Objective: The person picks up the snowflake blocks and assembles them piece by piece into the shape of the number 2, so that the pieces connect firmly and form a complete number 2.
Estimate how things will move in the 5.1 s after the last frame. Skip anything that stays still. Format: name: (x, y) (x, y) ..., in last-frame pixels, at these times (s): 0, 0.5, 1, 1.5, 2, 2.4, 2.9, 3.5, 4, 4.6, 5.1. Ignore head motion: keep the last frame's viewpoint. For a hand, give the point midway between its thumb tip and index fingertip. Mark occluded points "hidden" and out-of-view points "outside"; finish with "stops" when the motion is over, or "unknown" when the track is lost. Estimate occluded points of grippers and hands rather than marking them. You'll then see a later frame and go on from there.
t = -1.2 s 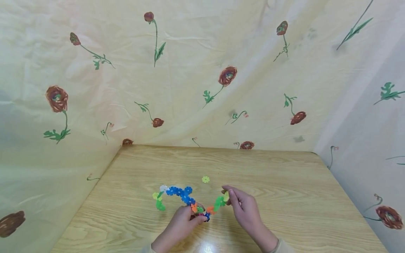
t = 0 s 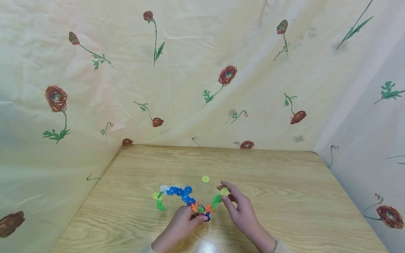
right hand: (228, 189) (228, 192) (227, 191) (227, 191) (226, 192) (227, 192) (227, 190) (234, 184) (226, 188) (216, 183) (214, 184)

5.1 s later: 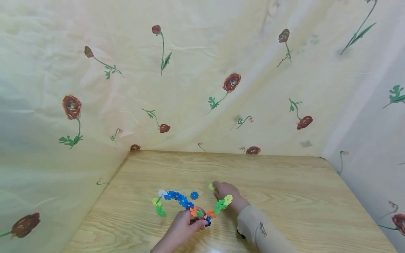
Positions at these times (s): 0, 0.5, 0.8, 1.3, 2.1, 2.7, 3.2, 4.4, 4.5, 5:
yellow snowflake block: (211, 186) (212, 191) (213, 194) (220, 195) (234, 195) (239, 195) (237, 195) (233, 191) stops

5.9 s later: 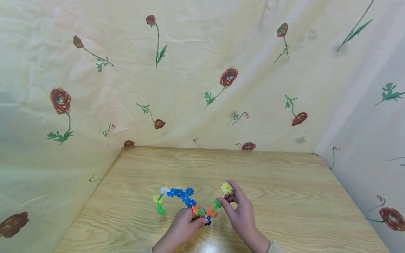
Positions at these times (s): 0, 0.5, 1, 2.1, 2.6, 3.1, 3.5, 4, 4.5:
blue snowflake block: (190, 191) (190, 191) (190, 191) (190, 191) (190, 191) (189, 192) (198, 198) (211, 200) (222, 198)
right hand: (228, 189) (229, 190) (231, 188) (221, 187) (202, 194) (196, 193) (204, 199) (217, 202) (232, 201)

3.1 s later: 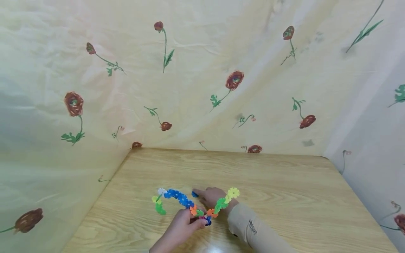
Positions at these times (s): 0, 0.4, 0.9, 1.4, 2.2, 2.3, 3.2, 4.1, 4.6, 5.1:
yellow snowflake block: (228, 198) (228, 197) (229, 197) (230, 198) (230, 197) (230, 197) (231, 201) (234, 206) (234, 204) (232, 202)
yellow snowflake block: (234, 193) (233, 192) (234, 192) (236, 193) (235, 192) (236, 192) (237, 196) (239, 201) (239, 200) (237, 197)
blue snowflake block: (195, 194) (204, 200) (216, 202) (228, 200) (250, 196) (250, 196) (245, 191) (247, 196) (247, 195) (244, 192)
right hand: (202, 195) (210, 201) (223, 204) (238, 203) (254, 194) (255, 193) (252, 188) (252, 190) (253, 189) (250, 186)

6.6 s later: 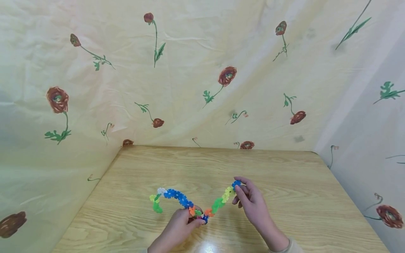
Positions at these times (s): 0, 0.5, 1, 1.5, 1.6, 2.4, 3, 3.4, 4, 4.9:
right hand: (241, 181) (239, 182) (239, 182) (237, 183) (236, 183) (237, 185) stops

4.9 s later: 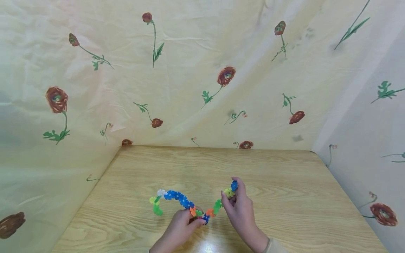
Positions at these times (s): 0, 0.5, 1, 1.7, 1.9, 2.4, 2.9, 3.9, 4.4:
multicolored snowflake block chain: (191, 206) (189, 206) (188, 206) (188, 205) (188, 205) (188, 201) (194, 195) (211, 195) (216, 201)
yellow snowflake block: hidden hidden (223, 200) (222, 201) (222, 201) (223, 203) (226, 208) (229, 219) (231, 221)
yellow snowflake block: (229, 193) (226, 192) (224, 195) (224, 194) (225, 195) (228, 198) (232, 204) (236, 218) (238, 221)
blue snowflake block: (234, 186) (231, 185) (231, 186) (231, 187) (232, 186) (235, 191) (241, 199) (244, 217) hidden
left hand: (212, 219) (211, 220) (210, 221) (209, 221) (209, 221) (204, 220) (206, 213) (211, 212) (212, 212)
right hand: (233, 186) (232, 184) (236, 185) (236, 186) (236, 186) (240, 190) (246, 201) (249, 217) (251, 221)

